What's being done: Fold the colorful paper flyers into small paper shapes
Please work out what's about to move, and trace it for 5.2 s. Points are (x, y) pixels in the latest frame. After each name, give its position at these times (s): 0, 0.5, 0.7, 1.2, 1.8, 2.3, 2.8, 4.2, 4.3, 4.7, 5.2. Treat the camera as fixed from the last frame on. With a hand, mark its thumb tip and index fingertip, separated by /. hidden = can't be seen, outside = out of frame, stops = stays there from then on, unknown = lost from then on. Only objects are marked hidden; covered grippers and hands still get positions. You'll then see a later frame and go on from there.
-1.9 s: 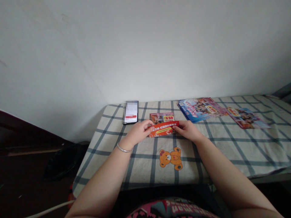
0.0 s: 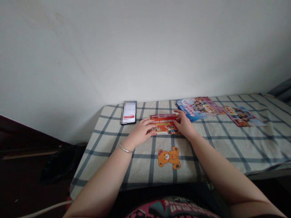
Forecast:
colorful paper flyer: (164, 125) (161, 130) (161, 130) (161, 130) (163, 130) (162, 129) (162, 129) (160, 130) stops
left hand: (154, 131)/(157, 127) (150, 126)/(149, 113) (149, 125)/(150, 116) (149, 124)/(152, 121) (150, 124)/(152, 121) (149, 123)/(150, 118) (149, 123)/(151, 120) (148, 123)/(150, 124) (149, 123)/(149, 123) (148, 124)/(150, 124) (150, 128)/(150, 127)
right hand: (174, 121)/(174, 112) (170, 123)/(170, 116) (170, 123)/(170, 116) (170, 122)/(170, 117) (172, 120)/(171, 117) (172, 120)/(171, 116) (171, 120)/(172, 117) (169, 123)/(169, 122) (169, 123)/(169, 121) (169, 123)/(167, 123) (166, 128)/(168, 124)

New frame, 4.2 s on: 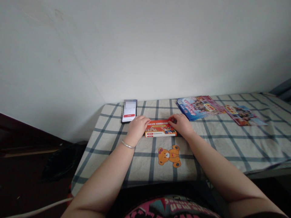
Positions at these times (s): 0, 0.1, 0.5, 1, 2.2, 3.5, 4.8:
left hand: (149, 122)/(150, 122) (149, 121)/(149, 122) (148, 123)/(150, 123) (151, 127)/(150, 126) (161, 138)/(152, 126) (153, 140)/(151, 123) (159, 141)/(164, 134)
right hand: (169, 122)/(169, 121) (169, 122)/(169, 120) (169, 122)/(167, 122) (166, 127)/(168, 123) (162, 137)/(167, 122) (171, 139)/(167, 122) (168, 137)/(165, 124)

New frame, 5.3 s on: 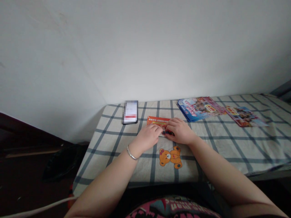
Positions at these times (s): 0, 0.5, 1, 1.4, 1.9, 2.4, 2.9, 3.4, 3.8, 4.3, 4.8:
colorful paper flyer: (161, 125) (159, 122) (159, 122) (159, 121) (158, 122) (158, 121) (157, 120) (158, 119) (158, 119) stops
left hand: (157, 136)/(161, 134) (158, 133)/(157, 132) (158, 128)/(158, 130) (160, 129)/(159, 131) (158, 127)/(157, 129) (154, 125)/(154, 127) (152, 124)/(152, 126) (152, 123)/(152, 124) (155, 124)/(156, 125) (156, 127)/(157, 128) (152, 126)/(154, 126)
right hand: (165, 135)/(166, 132) (166, 130)/(166, 131) (166, 127)/(165, 128) (164, 129)/(163, 130) (167, 127)/(166, 128) (171, 125)/(170, 125) (173, 124)/(172, 124) (172, 121)/(171, 118) (169, 123)/(167, 124) (164, 127)/(162, 127) (168, 125)/(167, 126)

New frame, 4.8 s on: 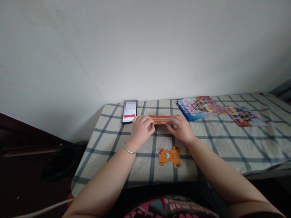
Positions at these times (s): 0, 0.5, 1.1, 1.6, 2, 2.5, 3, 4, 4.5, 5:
colorful paper flyer: (160, 120) (160, 120) (164, 118) (163, 119) (161, 120) (161, 121) (161, 124) (162, 129) stops
left hand: (152, 125)/(153, 126) (151, 125)/(152, 126) (145, 122)/(147, 123) (155, 128)/(158, 125) (156, 129)/(156, 130) (155, 128)/(156, 128) (153, 128)/(152, 118) (156, 127)/(159, 125) (157, 128)/(159, 126) (158, 128)/(159, 126)
right hand: (167, 124)/(166, 125) (169, 124)/(167, 125) (175, 121)/(173, 122) (167, 126)/(166, 126) (166, 130)/(165, 129) (171, 128)/(168, 128) (168, 133)/(167, 134) (166, 126)/(166, 126) (164, 126)/(166, 126) (165, 125)/(164, 125)

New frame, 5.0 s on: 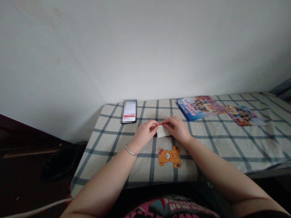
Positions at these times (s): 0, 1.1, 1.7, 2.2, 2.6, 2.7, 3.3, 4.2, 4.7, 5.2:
colorful paper flyer: (162, 130) (159, 126) (157, 127) (155, 125) (153, 124) (153, 124) (155, 123) (155, 126) (156, 127) (159, 121)
left hand: (158, 128)/(159, 126) (148, 120)/(149, 120) (150, 122)/(152, 122) (149, 121)/(150, 121) (146, 119)/(147, 118) (145, 118)/(145, 117) (149, 119)/(147, 117) (151, 122)/(147, 120) (154, 124)/(151, 122) (153, 123)/(152, 122)
right hand: (164, 125)/(163, 125) (167, 121)/(166, 121) (164, 123)/(162, 123) (157, 120)/(155, 120) (160, 120)/(158, 119) (159, 120)/(158, 118) (160, 118)/(160, 118) (158, 121)/(157, 121) (157, 121)/(157, 122) (164, 114)/(164, 117)

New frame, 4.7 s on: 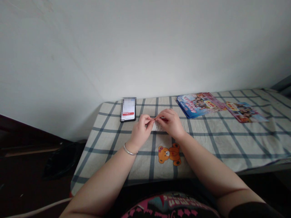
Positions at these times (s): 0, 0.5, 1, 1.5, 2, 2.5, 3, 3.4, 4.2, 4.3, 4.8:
colorful paper flyer: (156, 125) (158, 118) (159, 118) (158, 121) (156, 126) (153, 122) (155, 122) stops
left hand: (153, 122)/(151, 119) (153, 120)/(151, 120) (153, 122)/(152, 121) (153, 120)/(150, 124) (153, 122)/(153, 122) (144, 116)/(143, 117) (146, 117)/(146, 119) (148, 119)/(149, 121) (147, 121)/(151, 122) (148, 121)/(151, 122) (154, 125)/(151, 124)
right hand: (156, 118)/(156, 120) (163, 112)/(163, 115) (164, 112)/(164, 115) (161, 115)/(161, 117) (155, 119)/(156, 122) (158, 118)/(157, 115) (164, 117)/(162, 116) (165, 119)/(164, 118) (165, 119)/(163, 119) (165, 119)/(163, 119) (158, 125)/(164, 121)

